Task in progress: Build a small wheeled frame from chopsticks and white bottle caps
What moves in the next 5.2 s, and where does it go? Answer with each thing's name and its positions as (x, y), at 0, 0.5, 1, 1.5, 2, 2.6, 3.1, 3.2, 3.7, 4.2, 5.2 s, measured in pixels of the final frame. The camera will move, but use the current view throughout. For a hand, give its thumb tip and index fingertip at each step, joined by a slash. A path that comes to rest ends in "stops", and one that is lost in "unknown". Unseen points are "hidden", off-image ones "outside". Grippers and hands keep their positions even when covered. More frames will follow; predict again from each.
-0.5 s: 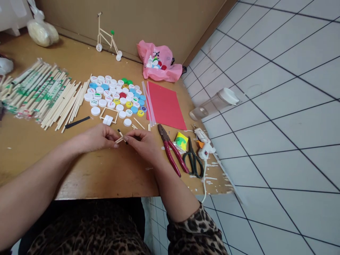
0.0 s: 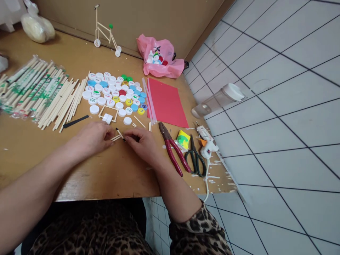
T-shaped chopstick handlebar with black tips: (118, 137) (121, 141) (121, 143) (122, 143) (122, 143) (121, 143) (122, 143) (121, 143) (120, 138) (118, 138) (131, 134)
left hand: (112, 142)/(112, 142) (111, 139)/(110, 144) (110, 140)/(109, 143) (111, 140)/(111, 143) (112, 140)/(112, 145) (113, 140)/(114, 145) (112, 140)/(113, 145) (113, 140)/(114, 145) (112, 139)/(116, 143) (114, 137)/(116, 140) (130, 142)/(127, 138)
right hand: (125, 136)/(120, 138) (130, 139)/(129, 142) (129, 142)/(124, 146) (127, 142)/(120, 144) (127, 142)/(119, 144) (127, 142)/(118, 143) (127, 143)/(122, 143) (128, 143)/(121, 141) (129, 139)/(129, 134) (133, 130)/(139, 134) (138, 128)/(142, 133)

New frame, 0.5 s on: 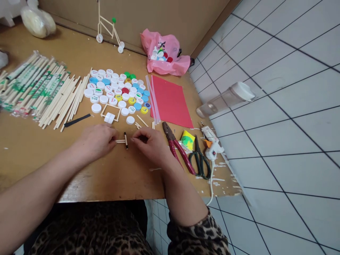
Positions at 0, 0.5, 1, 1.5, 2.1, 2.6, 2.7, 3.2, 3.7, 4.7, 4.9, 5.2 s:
T-shaped chopstick handlebar with black tips: (123, 141) (123, 143) (124, 143) (124, 144) (123, 143) (124, 143) (123, 143) (122, 138) (120, 138) (134, 134) stops
left hand: (112, 139)/(112, 144) (112, 140)/(111, 143) (113, 140)/(113, 142) (114, 140)/(114, 144) (115, 140)/(116, 145) (114, 141)/(115, 145) (114, 141)/(115, 145) (114, 139)/(117, 143) (116, 137)/(118, 141) (132, 143)/(129, 139) (133, 144)/(130, 138) (133, 144)/(127, 140)
right hand: (132, 139)/(132, 142) (131, 143)/(126, 147) (129, 142)/(122, 144) (129, 142)/(121, 144) (129, 143)/(120, 143) (129, 143)/(124, 144) (130, 143)/(123, 141) (132, 139)/(131, 135) (135, 130)/(142, 134) (141, 129)/(145, 133) (140, 128)/(144, 133) (138, 127)/(145, 133)

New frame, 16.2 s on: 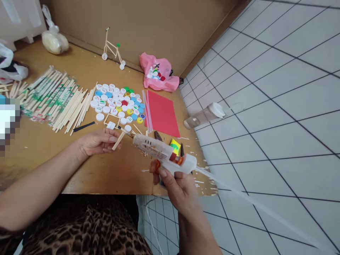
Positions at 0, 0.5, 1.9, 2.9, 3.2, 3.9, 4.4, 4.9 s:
T-shaped chopstick handlebar with black tips: (120, 138) (120, 139) (120, 139) (119, 139) (119, 139) (121, 144) (118, 144) (117, 146)
white hot glue gun: (165, 154) (165, 155) (165, 155) (165, 155) (164, 154) (202, 149) (201, 154) (196, 154)
left hand: (118, 141)/(117, 142) (119, 143)/(117, 144) (118, 142)/(117, 143) (118, 142)/(116, 143) (117, 141)/(117, 142) (116, 146)/(117, 147) (110, 143)/(109, 147) (111, 143)/(109, 147)
right hand: (160, 166)/(151, 172) (160, 166)/(152, 173) (160, 166)/(154, 173) (159, 165)/(154, 174) (159, 166)/(153, 175) (200, 149)/(200, 149) (196, 150)/(198, 152) (194, 158)/(197, 159)

